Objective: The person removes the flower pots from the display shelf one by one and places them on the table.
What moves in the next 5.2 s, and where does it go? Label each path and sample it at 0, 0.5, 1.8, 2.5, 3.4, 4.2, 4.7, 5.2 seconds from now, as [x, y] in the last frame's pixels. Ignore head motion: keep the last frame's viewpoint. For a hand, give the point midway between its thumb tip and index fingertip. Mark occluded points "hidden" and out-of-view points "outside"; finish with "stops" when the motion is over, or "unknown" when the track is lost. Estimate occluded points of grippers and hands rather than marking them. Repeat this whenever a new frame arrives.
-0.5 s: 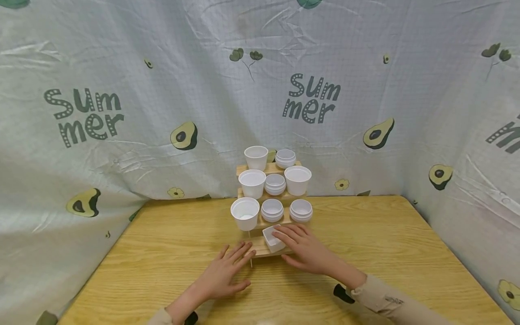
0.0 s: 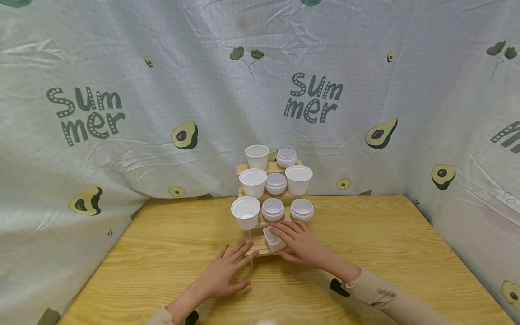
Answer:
small square white flower pot: [275, 238] [275, 238] [282, 242] [315, 247] [340, 230] [347, 219] [338, 214] [334, 210]
right hand: [270, 241] [267, 241] [274, 244] [306, 247] [329, 230] [339, 218] [330, 212] [327, 207]

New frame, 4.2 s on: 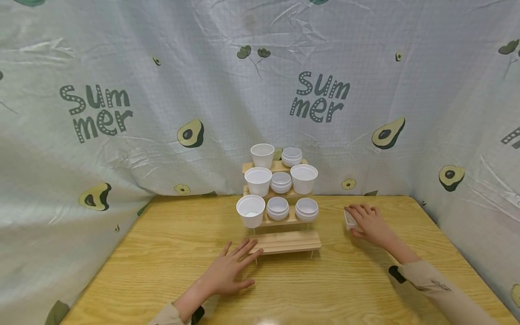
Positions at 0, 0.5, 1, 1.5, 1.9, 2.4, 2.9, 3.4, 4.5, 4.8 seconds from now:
small square white flower pot: [353, 219] [344, 214] [339, 210] [339, 210] [339, 210] stops
right hand: [344, 218] [335, 212] [332, 207] [332, 208] [332, 208] [334, 211] [338, 210] [337, 217] [307, 213] [300, 213]

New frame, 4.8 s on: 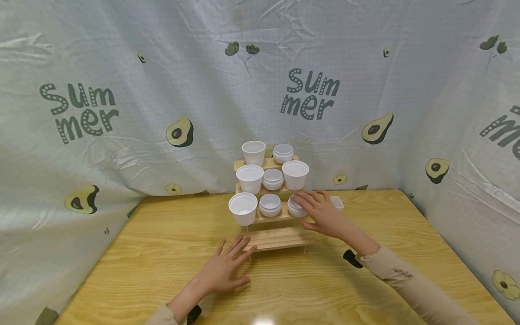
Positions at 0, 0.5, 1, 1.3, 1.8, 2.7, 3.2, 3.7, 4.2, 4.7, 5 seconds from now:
small round white flower pot: [298, 206] [298, 206] [298, 207] [298, 206] [298, 206] [309, 210] [323, 211] [335, 210] [349, 209] [357, 205] [357, 203]
right hand: [292, 211] [289, 211] [287, 210] [287, 210] [287, 209] [298, 213] [310, 212] [321, 212] [337, 209] [345, 204] [347, 202]

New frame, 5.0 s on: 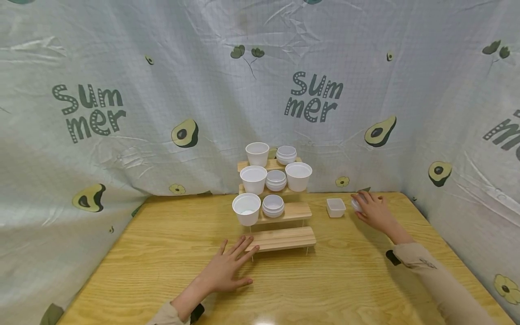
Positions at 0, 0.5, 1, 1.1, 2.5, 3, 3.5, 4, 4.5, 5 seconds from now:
right hand: [350, 204] [347, 203] [346, 207] [346, 207] [347, 210] [339, 211] [319, 214] [299, 215] [285, 212] [272, 210]

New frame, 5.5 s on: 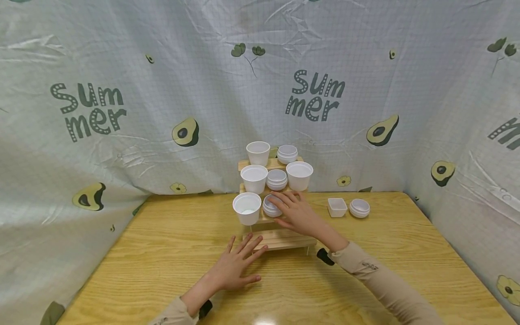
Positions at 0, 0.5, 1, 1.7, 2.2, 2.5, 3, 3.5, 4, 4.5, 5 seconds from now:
small round white flower pot: [274, 206] [274, 206] [274, 206] [283, 209] [297, 215] [308, 217] [325, 226] [346, 229] [366, 222] [380, 214] [382, 210]
right hand: [268, 209] [265, 208] [265, 210] [272, 214] [285, 220] [296, 222] [314, 230] [336, 231] [357, 224] [372, 216] [375, 209]

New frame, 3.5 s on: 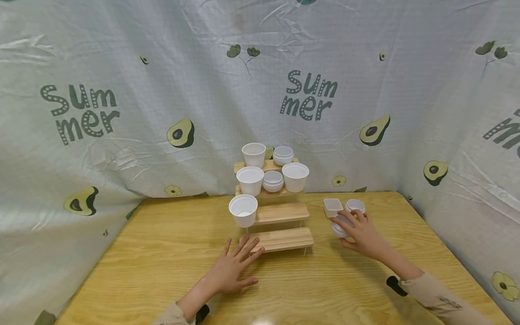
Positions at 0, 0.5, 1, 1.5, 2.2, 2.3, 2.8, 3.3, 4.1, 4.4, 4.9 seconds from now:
small round white flower pot: [343, 226] [361, 219] [375, 211] [377, 206] stops
right hand: [332, 229] [352, 222] [366, 213] [369, 207] [366, 207] [367, 207] [367, 208] [368, 208] [352, 207] [345, 209] [322, 213]

